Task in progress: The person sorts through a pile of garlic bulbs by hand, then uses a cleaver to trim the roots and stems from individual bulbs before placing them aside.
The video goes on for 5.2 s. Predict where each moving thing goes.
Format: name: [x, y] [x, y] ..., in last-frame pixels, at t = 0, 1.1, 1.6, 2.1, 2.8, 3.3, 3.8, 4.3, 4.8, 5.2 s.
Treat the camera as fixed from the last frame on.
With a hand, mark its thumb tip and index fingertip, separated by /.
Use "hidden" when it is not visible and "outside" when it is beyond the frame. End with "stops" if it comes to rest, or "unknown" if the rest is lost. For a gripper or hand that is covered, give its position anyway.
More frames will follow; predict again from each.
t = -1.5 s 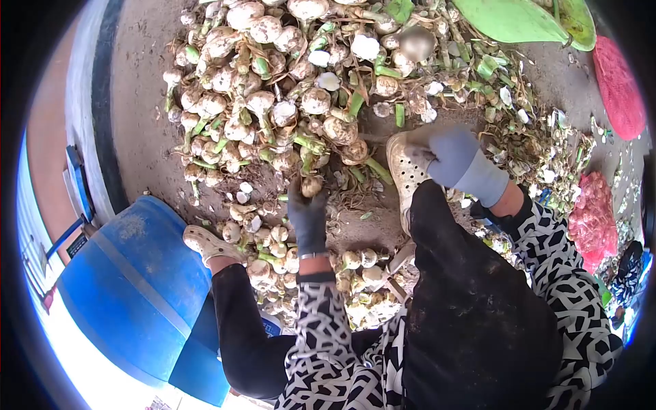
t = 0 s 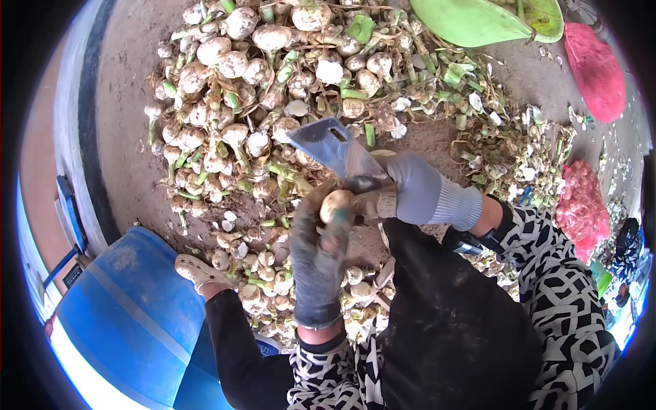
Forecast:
steel cleaver: [333, 149] [345, 194] [333, 233] [361, 140] [393, 143] [341, 185] [374, 151] [329, 140] [335, 245] [338, 201]
garlic bulb: hidden [315, 211] [323, 212] [349, 219] [333, 268] hidden hidden hidden hidden hidden
garlic bulb: hidden hidden hidden hidden hidden [288, 240] [313, 236] [323, 210] [326, 215] [326, 283]
left hand: [343, 215]/[326, 189] [324, 221]/[310, 200] [337, 234]/[338, 219] [378, 238]/[330, 185] [314, 251]/[297, 236] [285, 231]/[285, 225] [307, 252]/[305, 207] [368, 226]/[313, 183] [348, 237]/[314, 201] [353, 286]/[339, 251]
right hand: [359, 202]/[349, 183] [362, 200]/[357, 187] [375, 195]/[357, 180] [376, 200]/[375, 203] [400, 167]/[403, 159] [360, 195]/[361, 188] [387, 176]/[379, 169] [353, 193]/[343, 183] [384, 208]/[362, 187] [369, 208]/[361, 194]

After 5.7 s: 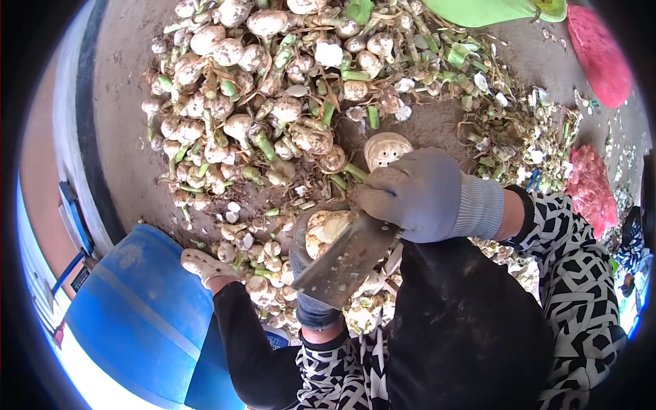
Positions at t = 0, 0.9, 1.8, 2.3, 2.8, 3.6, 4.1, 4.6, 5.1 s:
steel cleaver: [346, 260] [363, 158] [365, 98] [359, 221] [393, 125] [397, 131] [399, 135] [360, 203] [379, 208]
large garlic bulb: hidden [262, 136] [353, 175] [340, 178] [372, 252] [397, 266] hidden hidden hidden
brownish garlic bulb: [331, 159] [331, 159] [331, 159] [331, 159] [331, 159] [331, 159] [329, 158] [344, 176] [365, 188]
left hand: [348, 260]/[330, 221] [295, 170]/[278, 165] [375, 211]/[302, 142] [362, 193]/[320, 149] [379, 252]/[356, 196] [397, 272]/[374, 215] [348, 158]/[312, 161] [362, 198]/[319, 158] [388, 217]/[379, 199]
right hand: [385, 223]/[363, 203] [366, 165]/[367, 158] [372, 133]/[359, 134] [407, 180]/[381, 151] [412, 140]/[405, 130] [414, 158]/[399, 142] [404, 145]/[403, 137] [408, 170]/[390, 152] [405, 186]/[393, 164]

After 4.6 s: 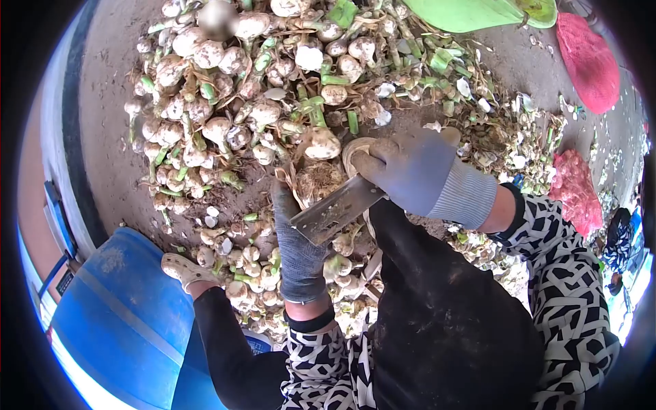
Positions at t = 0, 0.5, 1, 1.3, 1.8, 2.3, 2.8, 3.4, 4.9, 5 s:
steel cleaver: [336, 210] [355, 215] [362, 154] [374, 150] [387, 146] [402, 148] [388, 86] [357, 218] [386, 162] [378, 164]
brownish garlic bulb: [318, 182] [343, 193] [371, 210] [386, 237] hidden hidden hidden hidden hidden hidden
large garlic bulb: [322, 143] [322, 143] [322, 143] [322, 143] [326, 138] [352, 221] [364, 160] [348, 173] hidden hidden
left hand: [337, 205]/[295, 164] [365, 224]/[355, 205] [385, 228]/[355, 176] [392, 253]/[388, 223] [338, 143]/[305, 131] [365, 219]/[343, 174] [387, 206]/[326, 140] [375, 209]/[330, 154] [277, 239]/[261, 235] [265, 202]/[256, 202]
right hand: [385, 176]/[366, 158] [382, 193]/[370, 170] [389, 191]/[386, 194] [410, 163]/[410, 153] [386, 156]/[388, 148] [408, 153]/[405, 143] [371, 133]/[355, 128] [408, 179]/[386, 147] [382, 166]/[377, 153] [375, 169]/[369, 156]

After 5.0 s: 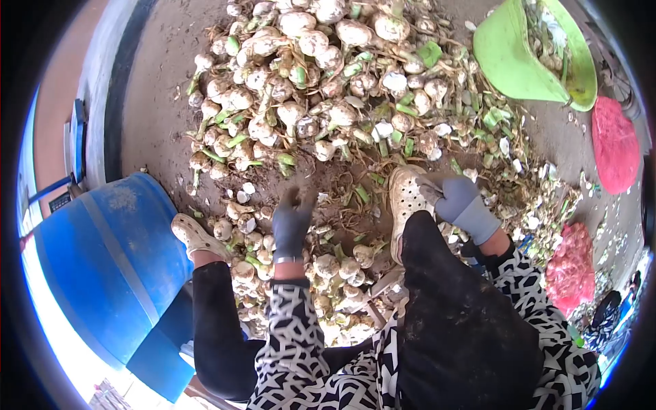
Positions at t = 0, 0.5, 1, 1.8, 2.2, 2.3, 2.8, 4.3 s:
steel cleaver: [428, 189] [428, 189] [329, 243] [338, 220] [404, 157] [363, 203] [393, 176] [422, 153]
garlic bulb: [324, 151] [312, 171] [304, 206] [322, 199] [338, 204] [341, 195] [338, 186] hidden
left hand: [312, 194]/[300, 192] [330, 178]/[301, 154] [310, 247]/[293, 183] [332, 225]/[309, 193] [354, 221]/[334, 186] [357, 216]/[333, 184] [357, 200]/[336, 179] [354, 228]/[345, 210]
right hand: [426, 192]/[422, 181] [427, 198]/[418, 180] [379, 224]/[359, 201] [371, 209]/[355, 184] [399, 175]/[397, 160] [385, 198]/[374, 176] [399, 184]/[393, 162] [419, 176]/[425, 172]

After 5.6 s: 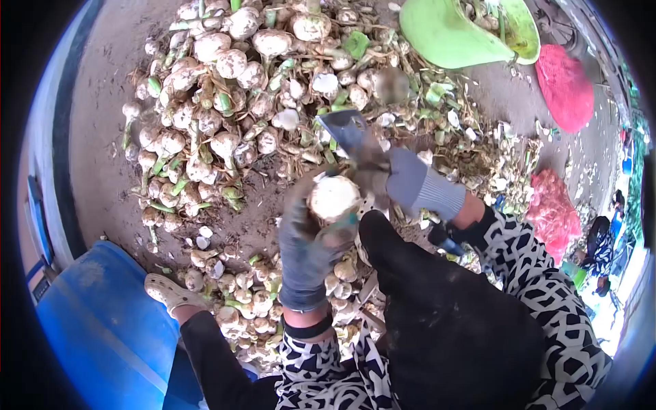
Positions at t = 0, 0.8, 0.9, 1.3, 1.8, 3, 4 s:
steel cleaver: [348, 135] [362, 141] [354, 146] [350, 142] [328, 184] [390, 153] [350, 199]
garlic bulb: [268, 141] [268, 141] [268, 141] [308, 154] [328, 157] [342, 250] hidden
garlic bulb: hidden hidden hidden hidden [345, 121] [345, 121] [338, 175]
left hand: [365, 222]/[324, 170] [292, 169]/[271, 175] [293, 146]/[261, 153] [312, 164]/[292, 148] [347, 180]/[313, 150] [348, 260]/[346, 253] [365, 193]/[342, 161]
right hand: [363, 174]/[358, 171] [366, 165]/[370, 158] [361, 168]/[362, 158] [358, 158]/[353, 144] [378, 172]/[365, 151] [391, 164]/[384, 158] [388, 181]/[373, 156]

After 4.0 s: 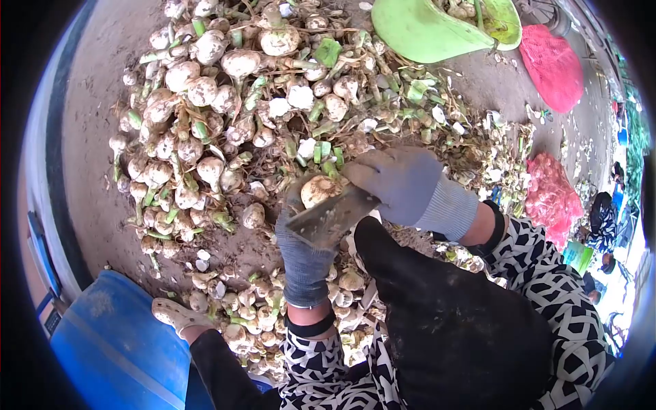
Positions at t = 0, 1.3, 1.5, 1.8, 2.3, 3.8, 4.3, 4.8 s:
steel cleaver: [332, 217] [359, 140] [393, 86] [430, 67] [364, 114] [343, 161] [321, 173] [302, 185]
garlic bulb: hidden hidden hidden hidden hidden [311, 243] [317, 275] hidden
left hand: [345, 210]/[319, 179] [301, 163]/[258, 162] [374, 157]/[339, 142] [297, 193]/[285, 181] [209, 261]/[208, 259] [328, 265]/[313, 217] [337, 299]/[320, 261] [245, 200]/[215, 205]
right hand: [369, 194]/[351, 171] [355, 166]/[366, 162] [376, 128]/[371, 125] [398, 109]/[391, 106] [347, 156]/[350, 154] [353, 193]/[349, 190] [356, 189]/[353, 176] [315, 200]/[317, 192]

